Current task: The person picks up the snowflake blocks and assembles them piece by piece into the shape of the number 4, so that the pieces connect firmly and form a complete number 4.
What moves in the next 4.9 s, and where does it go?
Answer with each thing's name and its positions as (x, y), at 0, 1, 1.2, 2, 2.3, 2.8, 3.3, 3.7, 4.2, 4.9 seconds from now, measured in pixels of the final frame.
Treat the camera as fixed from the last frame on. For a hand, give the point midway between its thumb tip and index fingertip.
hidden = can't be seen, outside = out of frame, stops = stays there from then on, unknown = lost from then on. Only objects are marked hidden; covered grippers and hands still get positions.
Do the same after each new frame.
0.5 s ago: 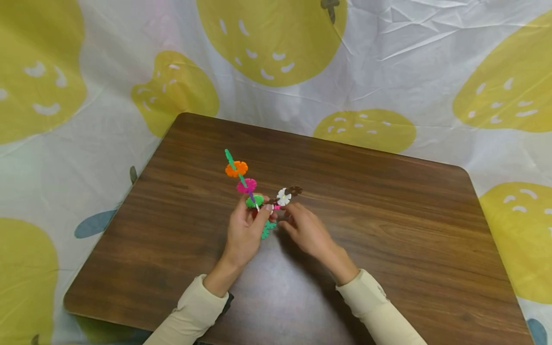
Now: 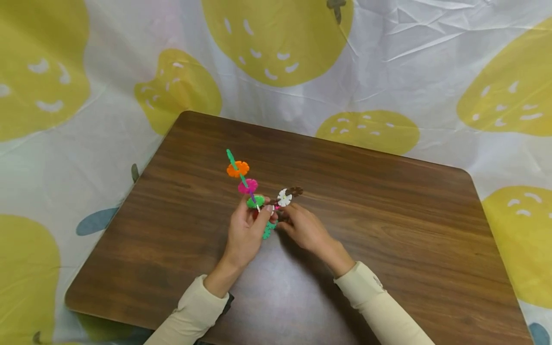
green snowflake block: (272, 226) (271, 226) (271, 227) (279, 228) (285, 225) (295, 216) (303, 210) (309, 205) (318, 201) (326, 192)
right hand: (281, 215) (275, 218) (276, 218) (284, 225) (289, 224) (297, 216) (302, 208) (308, 202) (316, 197) (325, 190)

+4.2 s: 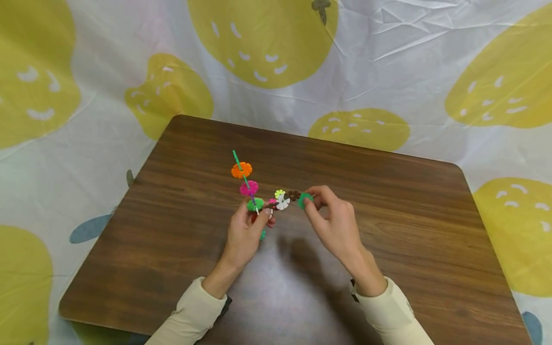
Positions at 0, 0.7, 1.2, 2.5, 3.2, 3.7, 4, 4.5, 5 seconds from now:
green snowflake block: (305, 201) (312, 193) (310, 190) (307, 188) (302, 189) (302, 189) (302, 189) (301, 186) (299, 180)
right hand: (307, 197) (315, 190) (312, 186) (308, 185) (305, 187) (303, 186) (303, 187) (302, 184) (301, 177)

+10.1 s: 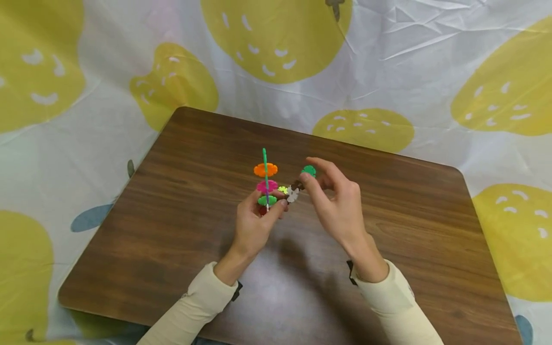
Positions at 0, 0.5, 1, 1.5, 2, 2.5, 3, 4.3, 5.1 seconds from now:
multicolored snowflake block assembly: (267, 198) (263, 197) (264, 197) (259, 196) (261, 197) (257, 199) stops
green snowflake block: (309, 172) (308, 176) (308, 174) (303, 176) (303, 175) (298, 175) (297, 172) (299, 177) (294, 175)
yellow snowflake block: (283, 190) (283, 190) (283, 190) (283, 190) (283, 190) (283, 190) (283, 190) (292, 198) (311, 184)
right hand: (306, 170) (312, 173) (306, 176) (308, 174) (303, 183) (301, 182) (301, 184) (297, 196) (311, 185)

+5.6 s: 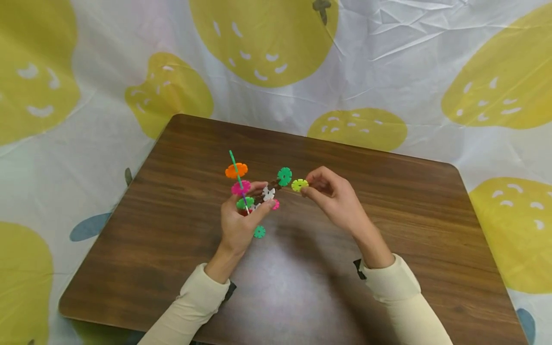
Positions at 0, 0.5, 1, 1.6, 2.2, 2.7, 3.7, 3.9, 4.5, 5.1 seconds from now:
yellow snowflake block: (299, 185) (304, 177) (306, 164) (301, 163) (296, 167) (290, 169) (284, 168) (283, 168) (281, 164) (281, 160)
left hand: (274, 193) (274, 193) (275, 193) (274, 193) (276, 194) (274, 194) (267, 191) (267, 191) (264, 189) (264, 187)
right hand: (305, 187) (311, 178) (310, 164) (307, 162) (302, 166) (299, 169) (303, 155) (306, 156) (301, 166) (288, 185)

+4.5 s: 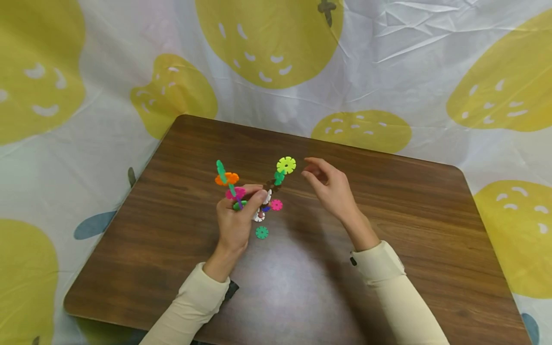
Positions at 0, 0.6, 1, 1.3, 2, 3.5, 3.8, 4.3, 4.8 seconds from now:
pink snowflake block: (276, 205) (276, 205) (276, 205) (276, 205) (276, 206) (280, 207) (282, 206) (286, 197) (288, 193)
right hand: (305, 167) (292, 186) (284, 194) (282, 198) (279, 204) (287, 206) (287, 206) (289, 201) (289, 200)

